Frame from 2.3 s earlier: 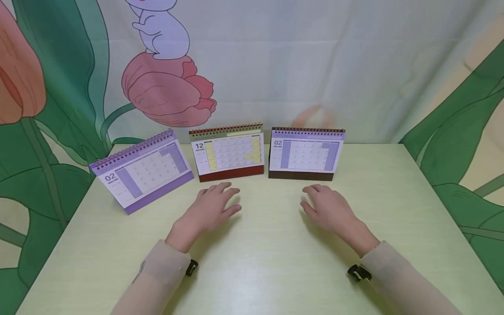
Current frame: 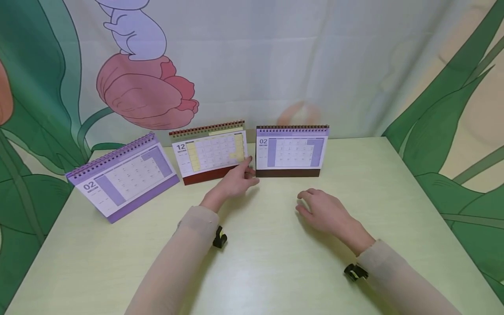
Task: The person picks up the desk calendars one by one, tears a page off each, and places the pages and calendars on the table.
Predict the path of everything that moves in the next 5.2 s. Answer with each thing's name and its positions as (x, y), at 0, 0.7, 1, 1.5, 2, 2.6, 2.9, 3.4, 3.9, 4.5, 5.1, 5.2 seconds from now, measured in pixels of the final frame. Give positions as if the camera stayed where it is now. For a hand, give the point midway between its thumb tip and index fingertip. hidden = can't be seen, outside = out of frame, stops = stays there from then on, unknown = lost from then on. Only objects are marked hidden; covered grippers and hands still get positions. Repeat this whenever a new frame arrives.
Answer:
purple desk calendar with brown base: (291, 151) (291, 152) (291, 153) (291, 153) (289, 147) (290, 147) (291, 149) (297, 159) (297, 163) (292, 164) stops
purple and white February calendar page: (291, 150) (291, 150) (291, 150) (291, 151) (289, 145) (290, 145) (291, 146) (298, 156) (298, 159) (293, 160) stops
left hand: (249, 166) (252, 169) (255, 173) (257, 169) (259, 168) (260, 167) (259, 168) (259, 175) (258, 180) (253, 180) stops
right hand: (287, 197) (286, 199) (288, 199) (288, 200) (286, 200) (282, 197) (279, 189) (275, 182) (275, 176) (272, 175) stops

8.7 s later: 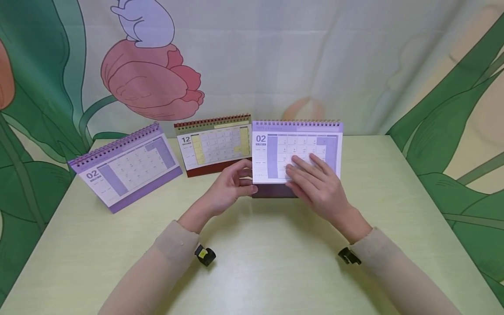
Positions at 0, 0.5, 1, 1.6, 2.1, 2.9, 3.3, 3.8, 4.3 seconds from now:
purple desk calendar with brown base: (297, 159) (303, 162) (306, 161) (300, 157) (300, 158) (295, 160) (293, 161) (290, 163) (288, 164)
purple and white February calendar page: (298, 154) (305, 156) (308, 152) (302, 150) (301, 152) (298, 153) (296, 153) (293, 155) (292, 156)
left hand: (253, 177) (257, 179) (263, 180) (259, 177) (258, 179) (252, 179) (250, 179) (247, 181) (245, 182)
right hand: (277, 174) (287, 171) (287, 169) (283, 170) (284, 169) (276, 178) (278, 171) (279, 177) (278, 175)

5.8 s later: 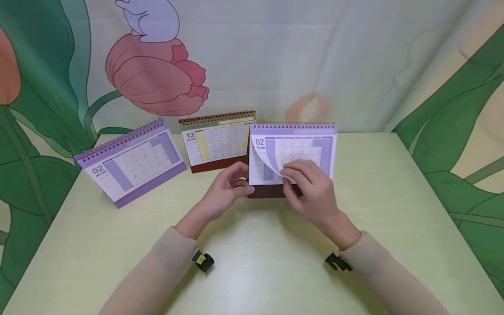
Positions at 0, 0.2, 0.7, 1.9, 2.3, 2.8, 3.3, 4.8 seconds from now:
purple desk calendar with brown base: (292, 160) (292, 159) (290, 154) (287, 155) (286, 152) (287, 155) (287, 156) (282, 163)

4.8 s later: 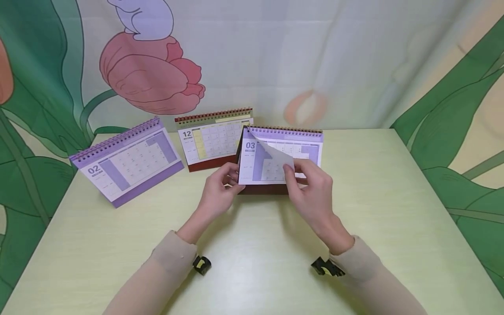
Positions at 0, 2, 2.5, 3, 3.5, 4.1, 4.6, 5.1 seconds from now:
purple desk calendar with brown base: (280, 161) (280, 160) (275, 158) (268, 161) (267, 160) (266, 162) (261, 162) (257, 165)
purple and white February calendar page: (290, 153) (332, 137) (326, 137) (319, 141) (314, 139) (325, 146) (344, 143) (357, 142)
left hand: (239, 177) (240, 171) (236, 173) (231, 175) (230, 176) (227, 174) (222, 174) (213, 175)
right hand: (277, 166) (340, 134) (333, 142) (329, 146) (322, 144) (335, 140) (355, 135) (373, 133)

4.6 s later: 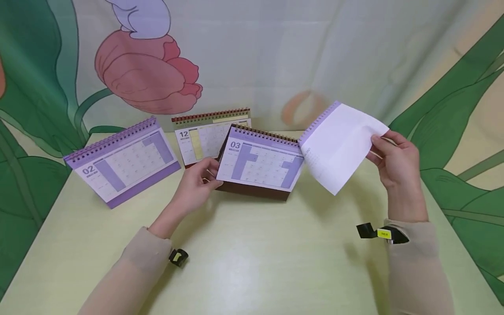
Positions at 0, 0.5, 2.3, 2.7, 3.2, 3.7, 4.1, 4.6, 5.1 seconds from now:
purple desk calendar with brown base: (259, 163) (254, 166) (227, 161) (234, 164) (237, 160) (238, 159) stops
purple and white February calendar page: (342, 144) (355, 143) (383, 142) (384, 137) (375, 141) (376, 142) (377, 136) (375, 139) (389, 147)
left hand: (219, 175) (211, 176) (187, 180) (193, 181) (197, 178) (199, 177) (201, 177) stops
right hand: (352, 136) (370, 135) (396, 137) (390, 136) (378, 138) (374, 138) (368, 137) (358, 142) (352, 145)

